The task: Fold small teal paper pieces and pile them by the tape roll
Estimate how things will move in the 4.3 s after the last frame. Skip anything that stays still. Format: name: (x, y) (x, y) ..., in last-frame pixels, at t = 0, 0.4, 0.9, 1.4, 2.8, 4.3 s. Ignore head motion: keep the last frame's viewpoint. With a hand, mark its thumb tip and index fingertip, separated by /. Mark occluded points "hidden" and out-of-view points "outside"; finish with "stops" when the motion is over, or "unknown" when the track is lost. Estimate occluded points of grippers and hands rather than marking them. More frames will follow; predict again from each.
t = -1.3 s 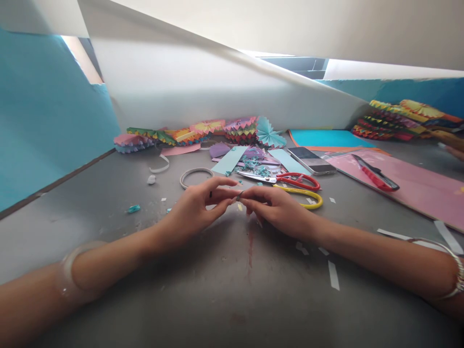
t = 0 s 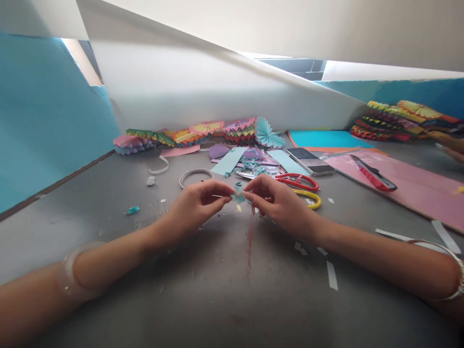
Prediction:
left hand: (233, 199)/(236, 195) (235, 199)/(236, 196) (234, 201)/(231, 187) (234, 206)/(234, 193) (229, 205)/(232, 190) (227, 208)/(238, 200)
right hand: (246, 195)/(246, 195) (247, 200)/(243, 196) (242, 212)/(239, 201) (240, 210)/(242, 199) (243, 209)/(242, 208) (243, 208)/(242, 206)

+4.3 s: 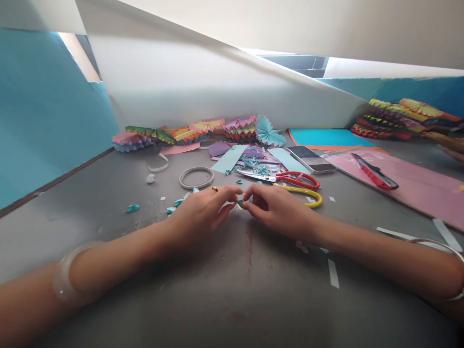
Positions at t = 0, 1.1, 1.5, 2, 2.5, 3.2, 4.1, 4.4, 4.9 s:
white tape roll: (196, 178) (196, 178) (196, 178) (196, 178) (196, 178) (206, 165) (223, 195) stops
small teal paper piece: (241, 203) (237, 203) (240, 202) (245, 209) (249, 215) (246, 205) stops
left hand: (230, 206)/(241, 197) (241, 210)/(241, 196) (245, 207)/(242, 195) (243, 216)/(242, 208) (229, 195)/(228, 178) (220, 181)/(219, 176) (242, 212)/(240, 206) (244, 214)/(243, 211) (241, 215)/(237, 222)
right hand: (246, 206)/(245, 204) (247, 200)/(238, 199) (246, 201)/(244, 209) (242, 224)/(248, 232) (245, 214)/(258, 222) (250, 197)/(247, 188) (244, 203)/(248, 193) (242, 213)/(251, 206) (247, 205)/(241, 208)

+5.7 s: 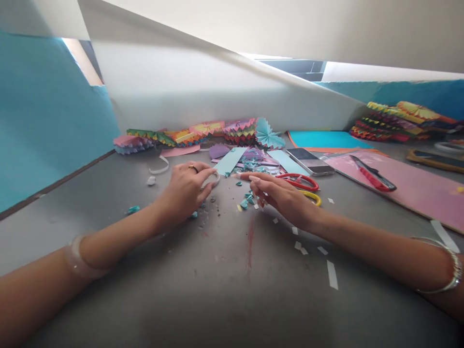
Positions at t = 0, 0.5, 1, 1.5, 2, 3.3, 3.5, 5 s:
small teal paper piece: (244, 204) (244, 204) (244, 204) (244, 204) (243, 198) (241, 195) (242, 196) (239, 207)
left hand: (217, 183)/(219, 175) (232, 180)/(228, 188) (239, 196)/(244, 209) (220, 178)/(230, 179) (241, 200)/(245, 196) (241, 196)/(238, 188) (242, 198)/(239, 189) (211, 189)/(214, 184)
right hand: (254, 180)/(238, 178) (246, 203)/(224, 182) (251, 198)/(248, 191) (255, 198)/(242, 190) (254, 198)/(235, 197) (246, 197)/(244, 198) (248, 197)/(245, 200) (260, 198)/(250, 196)

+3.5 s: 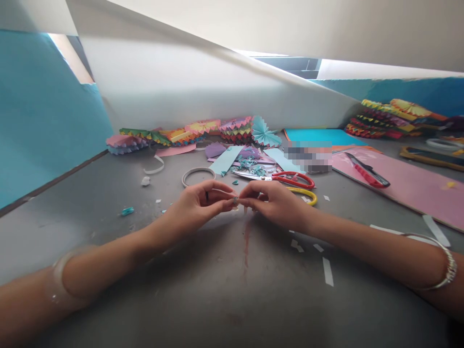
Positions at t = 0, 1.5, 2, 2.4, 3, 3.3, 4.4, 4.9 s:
white tape roll: (199, 179) (204, 183) (226, 193) (225, 194) (215, 192) (226, 189) (224, 194) (201, 182)
small teal paper piece: (236, 201) (244, 227) stops
left hand: (235, 203)/(232, 194) (205, 193)/(208, 187) (234, 202)/(243, 193) (239, 214)/(242, 204) (229, 215)/(228, 219) (235, 213)/(239, 211) (234, 215)/(228, 226) (211, 187)/(215, 182)
right hand: (241, 201)/(238, 204) (254, 202)/(244, 200) (247, 198)/(239, 182) (239, 209)/(244, 205) (238, 212)/(237, 207) (239, 201)/(242, 213) (243, 194)/(245, 207) (245, 189)/(227, 186)

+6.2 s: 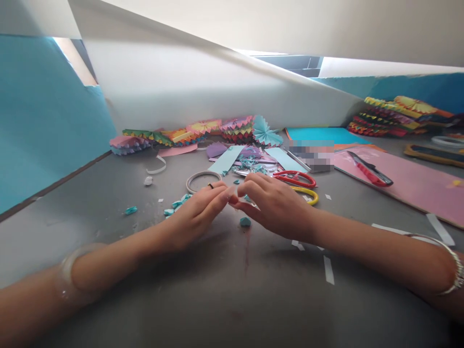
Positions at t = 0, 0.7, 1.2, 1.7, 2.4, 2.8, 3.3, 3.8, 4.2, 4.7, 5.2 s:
small teal paper piece: (244, 222) (240, 202) (231, 195) (228, 192) (234, 193) (236, 193) (234, 194) hidden hidden hidden hidden
small teal paper piece: hidden hidden hidden hidden hidden hidden hidden (248, 195) (250, 194) (238, 194) (237, 196)
left hand: (231, 194)/(240, 210) (237, 206)/(242, 197) (231, 196)/(233, 190) (232, 193)/(229, 191) (233, 194)/(232, 182) (235, 196)/(233, 184) (234, 196)/(233, 185) (212, 183)/(218, 170) (203, 189)/(195, 193) (235, 200)/(238, 192) (240, 200)/(239, 194)
right hand: (236, 204)/(238, 202) (249, 208)/(245, 197) (244, 193)/(239, 187) (245, 190)/(242, 190) (243, 197)/(240, 198) (241, 194)/(240, 196) (238, 193)/(237, 195) (262, 180)/(256, 183) (259, 191)/(253, 196) (246, 194)/(246, 196) (245, 194)/(243, 197)

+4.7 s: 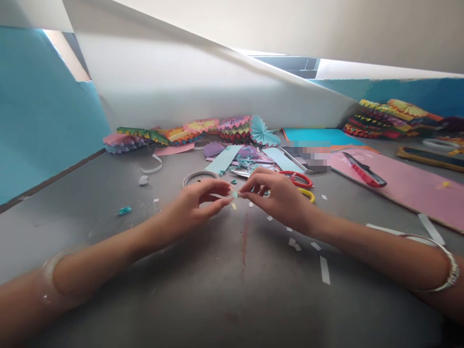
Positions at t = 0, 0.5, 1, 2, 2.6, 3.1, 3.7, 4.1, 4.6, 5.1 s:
small teal paper piece: (234, 194) (233, 196) (230, 197) (228, 201) (229, 198) (228, 198) (225, 201) (230, 200) (226, 203) (224, 205)
left hand: (231, 201)/(235, 193) (236, 200)/(236, 195) (231, 199)/(234, 193) (225, 202)/(229, 188) (225, 204)/(233, 192) (222, 204)/(230, 196) (221, 208)/(229, 197) (222, 206)/(233, 196) (219, 207)/(229, 199) (219, 209)/(225, 193)
right hand: (243, 194)/(243, 196) (241, 195)/(240, 197) (240, 191)/(240, 195) (232, 206)/(231, 214) (235, 203)/(228, 206) (234, 204)/(228, 209) (232, 205)/(225, 208) (234, 205)/(229, 208) stops

